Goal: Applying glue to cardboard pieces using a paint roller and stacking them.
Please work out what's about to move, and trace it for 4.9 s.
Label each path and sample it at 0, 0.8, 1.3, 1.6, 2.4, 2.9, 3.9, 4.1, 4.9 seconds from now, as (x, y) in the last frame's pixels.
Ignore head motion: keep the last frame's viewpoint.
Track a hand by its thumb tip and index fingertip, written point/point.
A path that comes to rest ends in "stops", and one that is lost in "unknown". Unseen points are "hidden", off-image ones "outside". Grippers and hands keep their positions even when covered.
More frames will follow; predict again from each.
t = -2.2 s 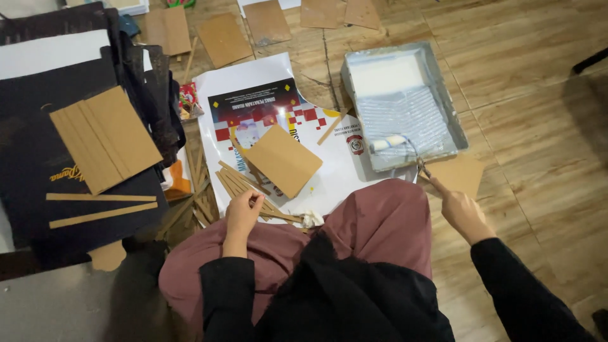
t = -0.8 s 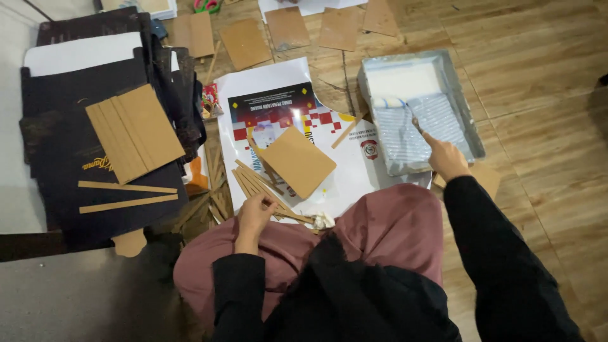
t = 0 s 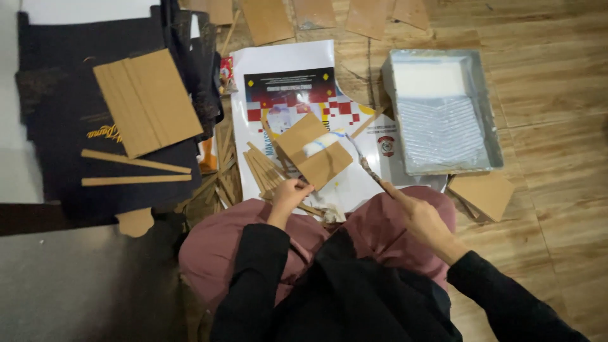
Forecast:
paint roller with blue handle: (373, 176) (337, 157) (372, 192) (332, 154) (339, 168) (377, 211) (358, 148) (387, 182) (352, 140)
left hand: (312, 186)/(307, 188) (311, 186)/(313, 196) (313, 201)/(313, 206) (276, 191)/(277, 189) (247, 179)/(242, 172) (246, 178)/(241, 172) (314, 187)/(312, 191) stops
right hand: (405, 211)/(385, 182) (370, 185)/(345, 163) (403, 222)/(383, 200) (366, 182)/(340, 163) (375, 198)/(347, 175) (413, 248)/(383, 218) (389, 176)/(364, 153) (419, 219)/(398, 191) (382, 169)/(360, 147)

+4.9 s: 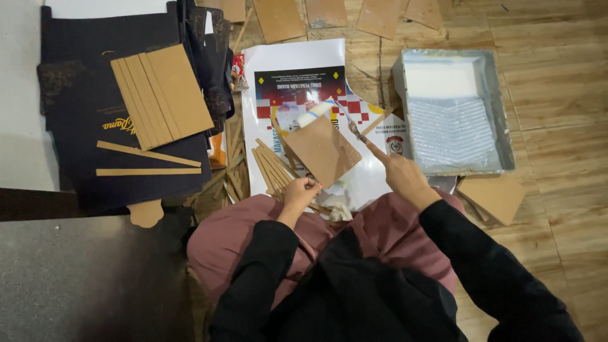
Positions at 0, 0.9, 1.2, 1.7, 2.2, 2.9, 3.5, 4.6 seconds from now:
paint roller with blue handle: (362, 138) (374, 192) (336, 157) (368, 191) (479, 167) (477, 175) stops
brown cardboard rectangle: (322, 151) (323, 147) (323, 147) (323, 147) (323, 147) (323, 147) (322, 147) (312, 124)
left hand: (320, 184)/(319, 187) (273, 170)/(272, 165) (242, 169)/(246, 165) (236, 172)/(243, 166) (289, 166)/(290, 163) (306, 179)/(303, 174) (313, 179)/(310, 173) (284, 170)/(288, 164)
right hand: (391, 168)/(370, 145) (411, 224)/(380, 195) (370, 180)/(343, 160) (397, 235)/(377, 197) (488, 197)/(490, 162) (406, 167)/(403, 155) (361, 160)/(360, 154) (346, 146)/(347, 143)

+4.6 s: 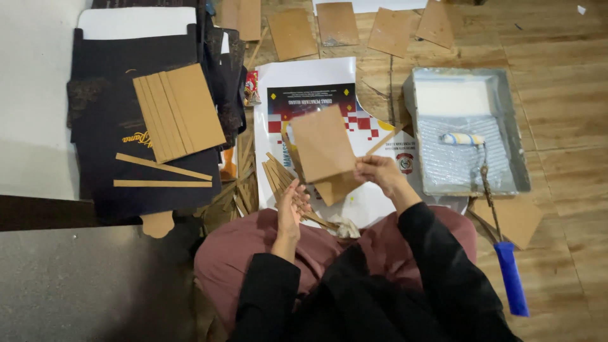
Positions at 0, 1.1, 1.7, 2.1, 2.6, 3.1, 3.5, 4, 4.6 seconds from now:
paint roller with blue handle: (489, 198) (489, 198) (489, 198) (489, 198) (489, 198) (492, 194) (477, 163) (480, 178) (432, 215)
brown cardboard rectangle: (322, 143) (302, 87) stops
brown cardboard rectangle: (334, 188) (330, 164) (331, 168) (337, 171) (335, 173) (339, 172) (337, 173) stops
left hand: (293, 187)/(298, 181) (314, 193)/(313, 187) (316, 197)/(310, 189) (318, 198)/(315, 189) (322, 206)/(317, 198) (331, 208)/(326, 204) (328, 209)/(323, 202) stops
right hand: (355, 166)/(356, 162) (369, 179)/(365, 173) (362, 184)/(362, 178) (372, 188)/(373, 181) (459, 184)/(461, 177) (497, 221)/(498, 197) (480, 186)/(477, 167) (491, 210)/(482, 188) (456, 255)/(439, 217)

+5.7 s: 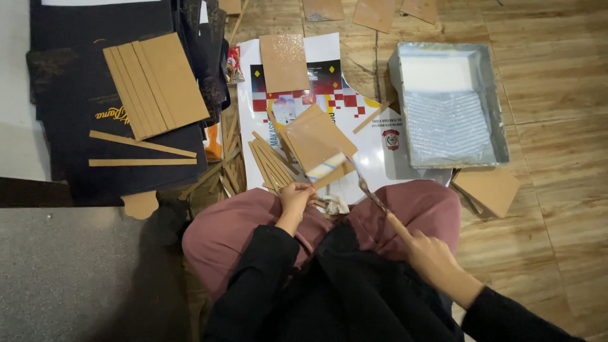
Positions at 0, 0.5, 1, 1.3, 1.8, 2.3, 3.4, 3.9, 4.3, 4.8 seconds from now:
paint roller with blue handle: (376, 200) (357, 180) (370, 202) (395, 218) (386, 197) (367, 165) (366, 156) (415, 196) (477, 155) (462, 157)
left hand: (312, 189)/(309, 188) (270, 174)/(273, 175) (255, 177)/(267, 173) (264, 175)/(271, 172) (318, 194)/(316, 194) (317, 193)/(316, 193) (315, 192)/(313, 191) (315, 194)/(315, 192) (342, 204)/(343, 202) (385, 208)/(371, 214)
right hand: (409, 250)/(391, 214) (387, 227)/(369, 194) (413, 251)/(386, 217) (436, 269)/(411, 234) (420, 239)/(399, 211) (394, 201)/(379, 177) (399, 191)/(377, 165) (452, 236)/(438, 215) (485, 186)/(488, 157) (483, 165)/(504, 145)

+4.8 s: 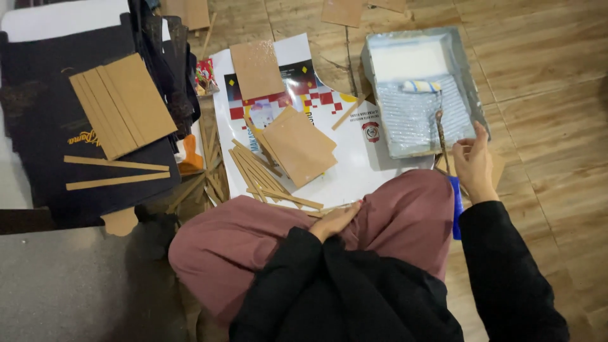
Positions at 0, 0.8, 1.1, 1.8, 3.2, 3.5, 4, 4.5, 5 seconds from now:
brown cardboard rectangle: (257, 69) (257, 69) (257, 69) (257, 69) (257, 70) (255, 68) outside (293, 6) (293, 6)
brown cardboard rectangle: (299, 149) (300, 150) (300, 149) (284, 82) (239, 17) stops
left hand: (363, 200)/(355, 208) (296, 198)/(284, 189) (289, 189)/(288, 183) (240, 146)/(240, 141) (247, 142)/(249, 135) (248, 140)/(251, 134) (249, 138)/(251, 133) (250, 142)/(250, 138) (246, 154)/(255, 154)
right hand: (456, 147)/(474, 125) (338, 164)/(334, 158) (336, 164)/(335, 160) (321, 99)/(322, 96) (279, 84)/(285, 82) (277, 83)/(279, 79) (312, 11)/(313, 2) (351, 48)/(351, 38) (467, 163)/(475, 156)

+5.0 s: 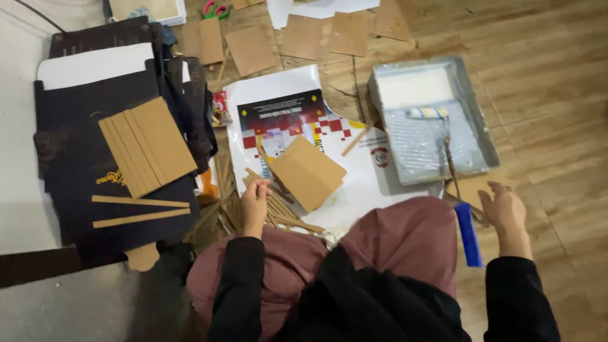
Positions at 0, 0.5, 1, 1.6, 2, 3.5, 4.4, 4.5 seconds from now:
paint roller with blue handle: (451, 167) (453, 167) (459, 160) (438, 140) (445, 158) (365, 196) (370, 194) (371, 193)
left hand: (261, 185)/(270, 184) (261, 204)/(271, 214) (280, 209)/(274, 210) (279, 205)/(279, 206) (282, 203)/(279, 204) (313, 206)/(313, 209) (297, 176)/(287, 153) (297, 177)/(283, 163)
right hand: (481, 190)/(488, 182) (451, 194)/(462, 187) (463, 184)/(472, 173) (452, 165)/(445, 149) (466, 188)/(454, 168) (406, 230)/(382, 210) (390, 228)/(379, 198) (391, 230)/(382, 201)

